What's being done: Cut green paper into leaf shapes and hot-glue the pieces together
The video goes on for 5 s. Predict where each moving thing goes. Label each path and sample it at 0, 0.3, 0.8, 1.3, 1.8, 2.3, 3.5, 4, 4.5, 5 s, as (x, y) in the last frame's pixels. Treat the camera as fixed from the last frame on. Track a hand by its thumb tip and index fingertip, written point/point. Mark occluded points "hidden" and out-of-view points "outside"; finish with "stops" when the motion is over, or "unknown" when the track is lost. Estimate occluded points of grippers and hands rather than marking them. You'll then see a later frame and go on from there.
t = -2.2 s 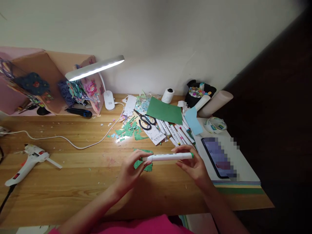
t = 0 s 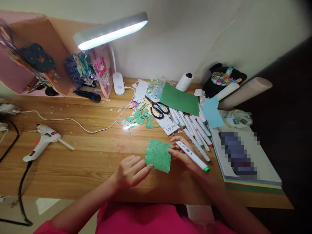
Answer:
white marker with green end: (193, 156) (192, 156) (189, 154) (182, 150) (176, 151) (180, 140) (181, 137) (181, 137) (184, 138) (185, 138)
small woven green paper piece: (158, 155) (159, 152) (160, 142) (160, 146) (160, 143) stops
left hand: (148, 167)/(153, 168) (147, 165)/(154, 164) (149, 143)/(146, 146) (150, 143)/(146, 140) (159, 154)/(160, 150) (159, 158)/(162, 149) stops
right hand: (169, 149)/(173, 143) (170, 149)/(175, 143) (170, 149)/(174, 141) (168, 143)/(173, 139) (167, 142)/(169, 137) (165, 134)/(163, 133) (161, 135)/(168, 140) (162, 134)/(167, 139) (164, 133)/(170, 139) (166, 134)/(173, 139)

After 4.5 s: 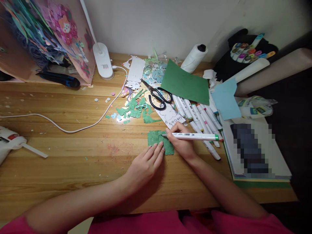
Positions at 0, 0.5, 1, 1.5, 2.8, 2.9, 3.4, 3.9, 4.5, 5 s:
white marker with green end: (192, 136) (194, 136) (196, 136) (197, 136) (192, 139) (192, 140) (190, 140) (186, 141) (187, 139) (199, 135)
right hand: (167, 129)/(174, 137) (169, 130)/(177, 137) (169, 132)/(178, 138) (171, 132)/(180, 138) (164, 133)/(172, 140) (164, 133)/(172, 141) (162, 135)/(169, 141) (159, 139)/(166, 142) (161, 140)/(169, 143) (171, 131)/(179, 138)

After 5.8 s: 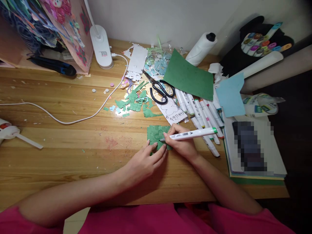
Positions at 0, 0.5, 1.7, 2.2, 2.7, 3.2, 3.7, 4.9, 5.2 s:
white marker with green end: (190, 135) (190, 134) (197, 132) (197, 132) (202, 130) (198, 130) (197, 129) (187, 130) (190, 129)
right hand: (163, 134)/(172, 140) (165, 136)/(174, 140) (169, 131)/(179, 137) (170, 131)/(179, 137) (174, 127)/(183, 134) (171, 124)/(179, 133) (170, 122)/(174, 126) (164, 128)/(171, 134) (166, 126)/(173, 133)

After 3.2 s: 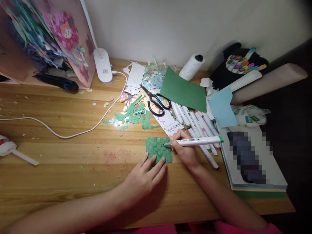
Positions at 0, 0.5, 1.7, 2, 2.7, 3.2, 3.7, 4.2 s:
white marker with green end: (195, 142) (194, 141) (185, 142) (187, 141) (191, 141) (192, 141) (187, 143) (184, 144)
right hand: (170, 135)/(177, 144) (168, 133)/(172, 137) (163, 140)/(170, 146) (164, 138)/(171, 144) (169, 135)/(176, 144) (171, 137)/(178, 145) (166, 138)/(172, 147) (161, 140)/(167, 147)

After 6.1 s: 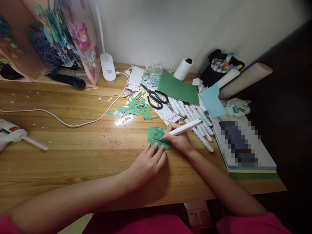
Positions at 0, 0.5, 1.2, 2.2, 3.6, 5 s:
white marker with green end: (182, 129) (182, 128) (185, 128) (190, 124) (190, 123) (187, 125)
right hand: (163, 131)/(171, 136) (163, 133)/(171, 137) (166, 134)/(174, 137) (170, 128)/(178, 132) (172, 127)/(180, 130) (168, 125)/(176, 132)

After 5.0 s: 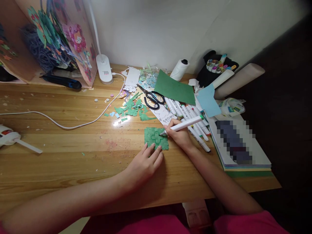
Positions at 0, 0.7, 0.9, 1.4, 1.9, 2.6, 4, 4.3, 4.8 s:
right hand: (164, 126)/(172, 132) (169, 127)/(176, 131) (169, 128)/(177, 131) (168, 129)/(176, 132) (164, 124)/(172, 131) (164, 124)/(171, 130) (161, 127)/(167, 131) (160, 128)/(166, 132) (159, 130)/(165, 133)

